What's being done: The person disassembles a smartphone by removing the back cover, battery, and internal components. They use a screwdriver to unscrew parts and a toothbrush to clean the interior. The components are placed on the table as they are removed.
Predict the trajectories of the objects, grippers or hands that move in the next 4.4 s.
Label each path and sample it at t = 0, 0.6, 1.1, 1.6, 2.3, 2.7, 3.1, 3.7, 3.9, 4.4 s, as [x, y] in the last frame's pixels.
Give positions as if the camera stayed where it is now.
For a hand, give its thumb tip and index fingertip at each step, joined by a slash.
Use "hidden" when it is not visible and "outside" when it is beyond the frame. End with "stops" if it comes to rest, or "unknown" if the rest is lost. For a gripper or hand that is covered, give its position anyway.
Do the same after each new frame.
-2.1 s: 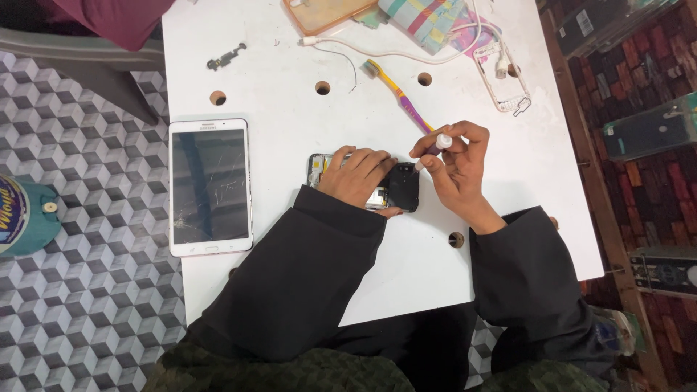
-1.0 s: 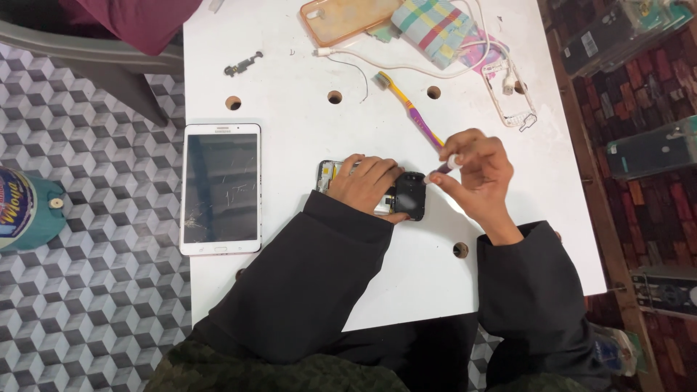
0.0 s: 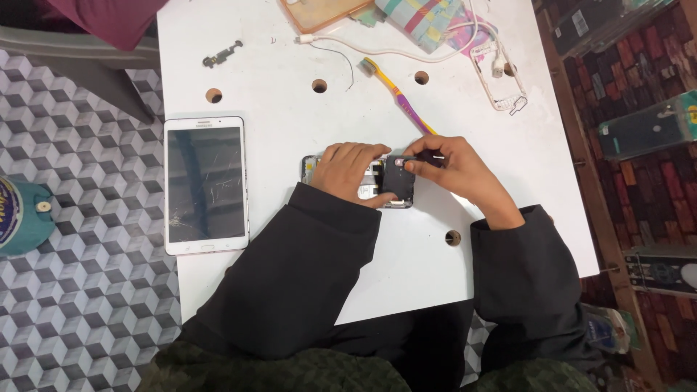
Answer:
purple screwdriver with white cap: [431, 159] [425, 165] [473, 131] [480, 128] [490, 125] [491, 128] [491, 127] hidden hidden hidden
black plastic motherboard cover: [399, 179] [389, 171] [438, 124] [444, 115] [462, 106] [459, 111] [461, 109] [451, 122] [448, 123] [457, 120]
left hand: [390, 202]/[382, 156] [385, 178]/[373, 166] [381, 173]/[382, 167] [382, 173]/[381, 171] [385, 175]/[384, 171] stops
right hand: [409, 167]/[407, 163] [401, 171]/[401, 170] [445, 125]/[452, 128] [455, 123]/[449, 110] [471, 124]/[469, 101] [475, 124]/[464, 103] [471, 128]/[464, 98] [464, 141]/[459, 118] [463, 141]/[455, 119] [468, 136]/[462, 114]

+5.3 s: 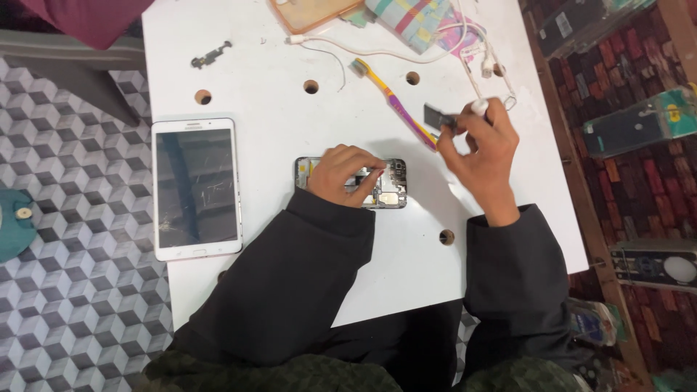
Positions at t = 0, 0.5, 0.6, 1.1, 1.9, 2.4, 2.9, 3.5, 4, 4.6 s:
purple screwdriver with white cap: [474, 118] [412, 153] [411, 154] [409, 155] [413, 154] [417, 156] [438, 126] [434, 133] [404, 158] [396, 166]
black plastic motherboard cover: [439, 118] [380, 153] [380, 154] [379, 155] [400, 136] stops
left hand: [379, 171]/[379, 166] [373, 164]/[370, 158] [373, 164]/[371, 159] [369, 165]/[367, 157] [373, 169]/[369, 163] [380, 174]/[378, 164] [382, 187]/[377, 166] [388, 212]/[378, 175] [390, 210]/[378, 180] [388, 212]/[368, 193]
right hand: [445, 127]/[455, 123] [388, 168]/[388, 160] [387, 170]/[392, 165] [386, 174]/[392, 169] [388, 171]/[384, 155] [388, 175]/[389, 167] [418, 139]/[420, 132] [432, 147]/[409, 136] [406, 176]/[394, 170] [388, 190]/[388, 182]

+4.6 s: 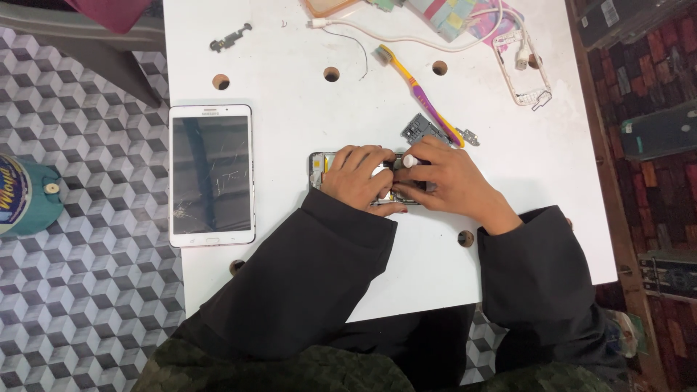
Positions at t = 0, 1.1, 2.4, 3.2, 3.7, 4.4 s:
purple screwdriver with white cap: [412, 164] [408, 164] [403, 160] [446, 147] [437, 137] [433, 141]
left hand: [400, 212]/[380, 191] [398, 212]/[380, 189] [397, 212]/[379, 191] [402, 215]/[385, 182] [390, 175]/[374, 152] [320, 94]/[255, 56]
right hand: [402, 189]/[402, 181] [402, 193]/[404, 179] [400, 197]/[403, 182] [438, 170]/[442, 161] [427, 157]/[420, 148] [424, 157]/[413, 150]

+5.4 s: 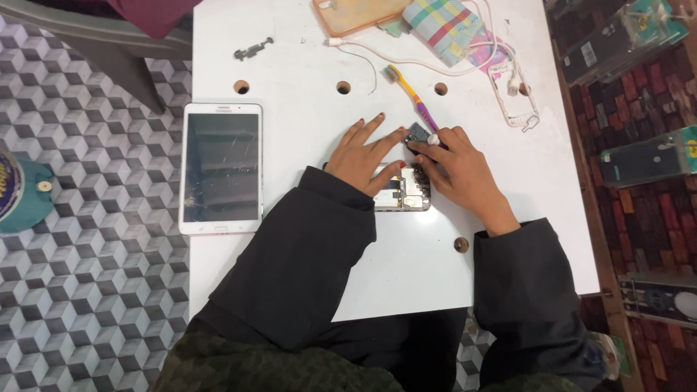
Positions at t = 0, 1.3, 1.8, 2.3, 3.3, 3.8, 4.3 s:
purple screwdriver with white cap: [435, 145] [441, 156] [439, 150] [483, 145] [512, 125] [458, 137] [424, 154]
phone motherboard: [415, 186] [416, 187] [417, 190] [444, 167] [480, 158] [477, 156] [474, 153]
left hand: [403, 165]/[405, 130] [397, 213]/[397, 165] [403, 221]/[398, 164] [405, 216]/[398, 162] [398, 226]/[401, 181] [403, 212]/[393, 185] [397, 194]/[394, 179]
right hand: [420, 161]/[411, 143] [424, 199]/[422, 168] [422, 185]/[424, 173] [459, 157]/[462, 152] [486, 133]/[490, 123] [437, 162]/[435, 150] [412, 178]/[410, 169]

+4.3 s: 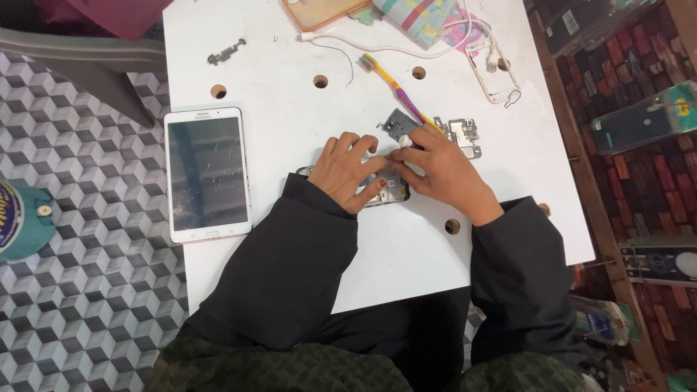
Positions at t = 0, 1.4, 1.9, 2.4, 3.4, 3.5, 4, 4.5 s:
purple screwdriver with white cap: [407, 143] hidden [507, 96] [466, 126] stops
phone motherboard: [464, 137] [464, 137] [464, 137] [464, 137] [464, 137] [464, 137] [464, 137] [449, 171]
white and yellow phone battery: [364, 187] [519, 139] [500, 151] [507, 158] stops
yellow and purple toothbrush: [399, 93] [399, 93] [399, 93] [399, 93] [417, 88] [435, 84] [448, 203] [435, 210]
left hand: [383, 185]/[380, 170] [437, 282]/[445, 277] [430, 283]/[433, 278] [416, 267]/[426, 252] [415, 261]/[427, 243] [415, 253]/[426, 234] [398, 229]/[407, 202] [398, 221]/[398, 194]
right hand: [397, 167]/[393, 158] [522, 107]/[539, 127] [502, 107]/[499, 75] [434, 116]/[422, 103] [437, 114]/[436, 104] [459, 115]/[457, 104] [460, 186]/[460, 172] [446, 198]/[452, 185]

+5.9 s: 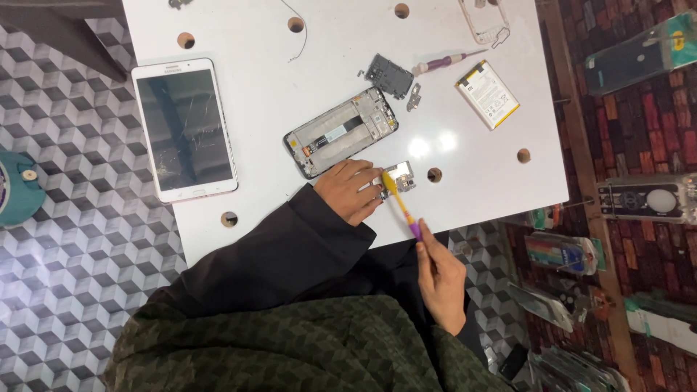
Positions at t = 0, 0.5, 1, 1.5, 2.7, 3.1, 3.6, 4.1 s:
phone motherboard: [396, 180] [396, 178] [397, 177] [393, 174] [387, 187] [380, 179] [382, 180] [384, 184]
yellow and purple toothbrush: [412, 221] [417, 227] [428, 222] [422, 220] [429, 210] [427, 216] [411, 242] [407, 245]
left hand: [377, 200]/[378, 189] [378, 202]/[376, 190] [378, 199]/[385, 182] [375, 198]/[389, 179] [373, 202]/[379, 196] [375, 204]/[376, 188] [370, 189]/[379, 186] [366, 190]/[378, 186]
right hand: [418, 242]/[423, 218] [426, 246]/[428, 225] [435, 243]/[437, 221] [428, 242]/[431, 218] [434, 242]/[439, 219] [438, 243]/[443, 222] [429, 257]/[425, 240] [418, 269]/[417, 250]

